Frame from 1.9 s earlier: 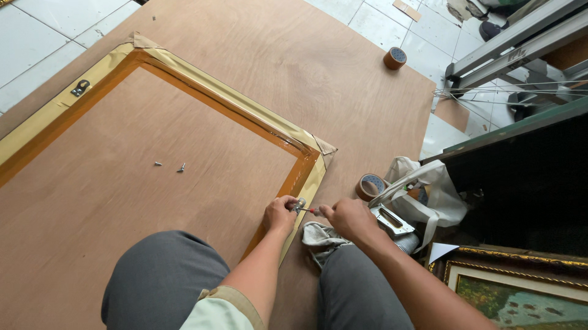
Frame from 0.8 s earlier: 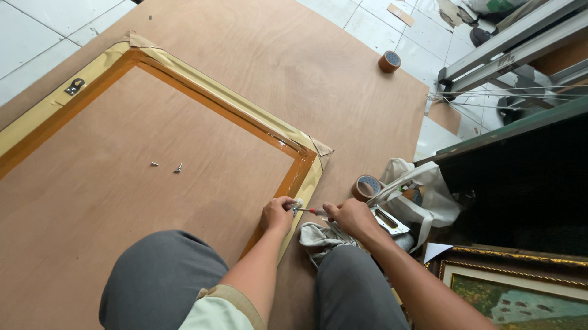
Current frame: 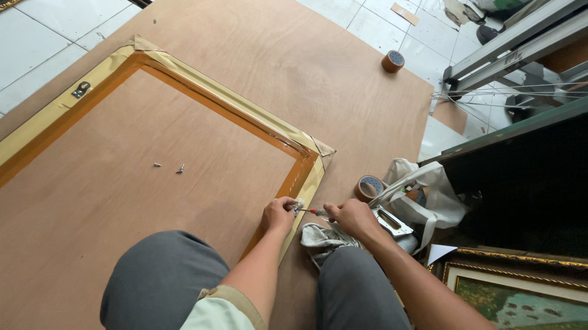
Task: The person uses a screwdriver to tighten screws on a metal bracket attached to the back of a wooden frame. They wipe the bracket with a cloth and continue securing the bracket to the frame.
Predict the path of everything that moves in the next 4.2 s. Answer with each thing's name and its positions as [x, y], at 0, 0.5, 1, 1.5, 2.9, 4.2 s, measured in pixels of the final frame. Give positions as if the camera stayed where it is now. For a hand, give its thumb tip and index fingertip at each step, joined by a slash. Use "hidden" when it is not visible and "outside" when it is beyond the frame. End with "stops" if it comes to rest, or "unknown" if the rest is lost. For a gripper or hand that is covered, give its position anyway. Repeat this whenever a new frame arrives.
screwdriver with clear and red handle: [317, 212] [318, 214] [319, 215] [313, 209] [316, 204] [318, 198]
right hand: [323, 207]/[328, 224] [324, 210]/[330, 228] [328, 227]/[334, 217] [314, 210]/[322, 214] [316, 193]/[323, 207] [302, 200]/[328, 210]

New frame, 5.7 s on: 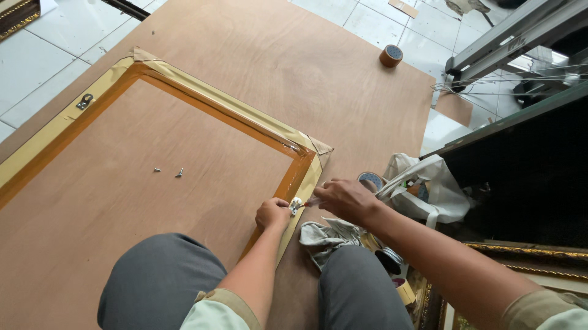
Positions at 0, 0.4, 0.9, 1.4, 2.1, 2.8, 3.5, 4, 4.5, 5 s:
screwdriver with clear and red handle: [311, 202] [309, 202] [310, 202] [302, 204] [310, 203] [303, 206] [316, 214] [321, 234] [326, 230] [326, 226]
left hand: [285, 212]/[288, 205] [287, 212]/[285, 206] [288, 209]/[292, 204] [289, 211]/[293, 204] [290, 212]/[291, 208] [290, 214]/[290, 208] [290, 212]/[293, 209] [298, 221]/[295, 211] [298, 215]/[292, 205] [296, 211]/[290, 205]
right hand: [321, 206]/[321, 197] [314, 196]/[332, 203] [311, 216]/[309, 186] [311, 207]/[309, 213] [305, 221]/[300, 184] [318, 204]/[310, 211] [318, 214]/[325, 214] [327, 236]/[331, 231] [338, 236]/[335, 232] [338, 230]/[338, 227]

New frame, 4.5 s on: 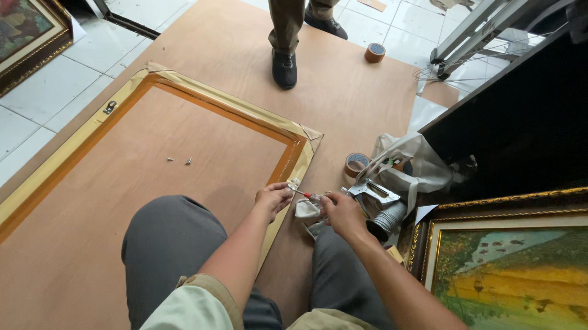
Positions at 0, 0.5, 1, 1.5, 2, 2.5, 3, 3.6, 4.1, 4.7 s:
right hand: [322, 199]/[321, 198] [323, 195]/[325, 195] [316, 194]/[316, 195] [315, 191]/[316, 190] [316, 190]/[316, 190] [316, 187]/[318, 186] [317, 188]/[318, 188] [322, 199]/[321, 186] [318, 191]/[322, 192] [316, 197]/[327, 185]

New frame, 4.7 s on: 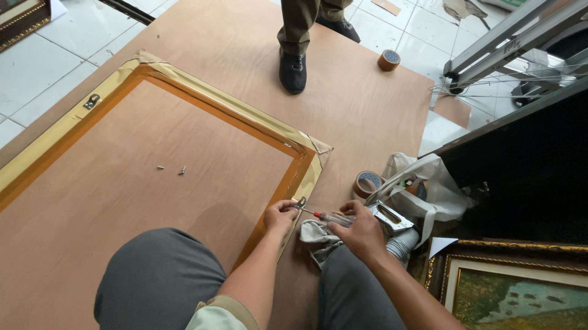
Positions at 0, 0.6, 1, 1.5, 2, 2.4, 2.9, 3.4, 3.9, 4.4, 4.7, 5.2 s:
screwdriver with clear and red handle: [324, 216] [322, 217] [325, 224] [320, 223] [321, 225] [321, 220] [307, 209] [312, 208] [317, 208] stops
right hand: [330, 225]/[342, 210] [335, 227]/[330, 213] [338, 239]/[333, 221] [333, 241]/[325, 222] [336, 247]/[324, 226] [334, 236]/[323, 218] [329, 225]/[308, 209] [331, 218]/[316, 206] [337, 217]/[320, 205] [334, 214]/[318, 204] [321, 200]/[320, 206] [324, 199]/[326, 205]

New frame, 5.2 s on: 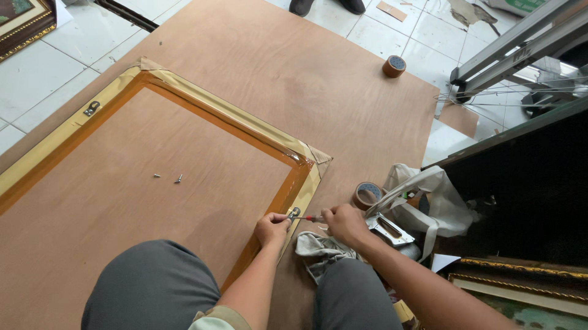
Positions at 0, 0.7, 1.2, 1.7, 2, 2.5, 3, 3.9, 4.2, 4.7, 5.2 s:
screwdriver with clear and red handle: [316, 218] [315, 210] [317, 207] [311, 210] [307, 210] [307, 211] [306, 211] [306, 210] [307, 208] [308, 207] [303, 209]
right hand: [321, 213]/[323, 219] [325, 220]/[318, 204] [315, 218]/[322, 202] [312, 206]/[324, 205] [312, 212]/[312, 208] [315, 217]/[311, 212] [314, 216]/[306, 210] [320, 210]/[307, 208] [308, 197]/[317, 207] [306, 196]/[317, 202] [302, 207]/[301, 205]

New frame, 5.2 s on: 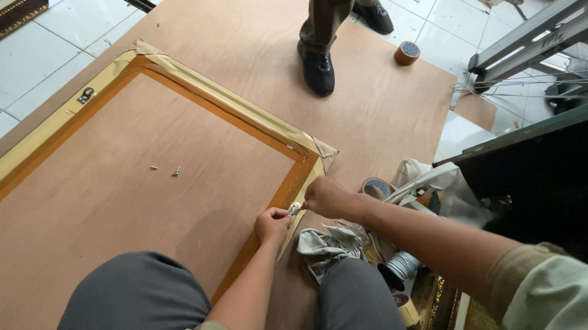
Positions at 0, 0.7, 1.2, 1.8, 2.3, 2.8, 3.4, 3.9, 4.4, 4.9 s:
right hand: [304, 205]/[303, 203] [301, 200]/[314, 199] [302, 205]/[311, 203] [297, 205]/[308, 200] [306, 211]/[306, 214] [310, 200]/[306, 201] [309, 215]/[303, 193] [301, 205]/[309, 205] [306, 207]/[307, 204] [313, 210]/[309, 211]

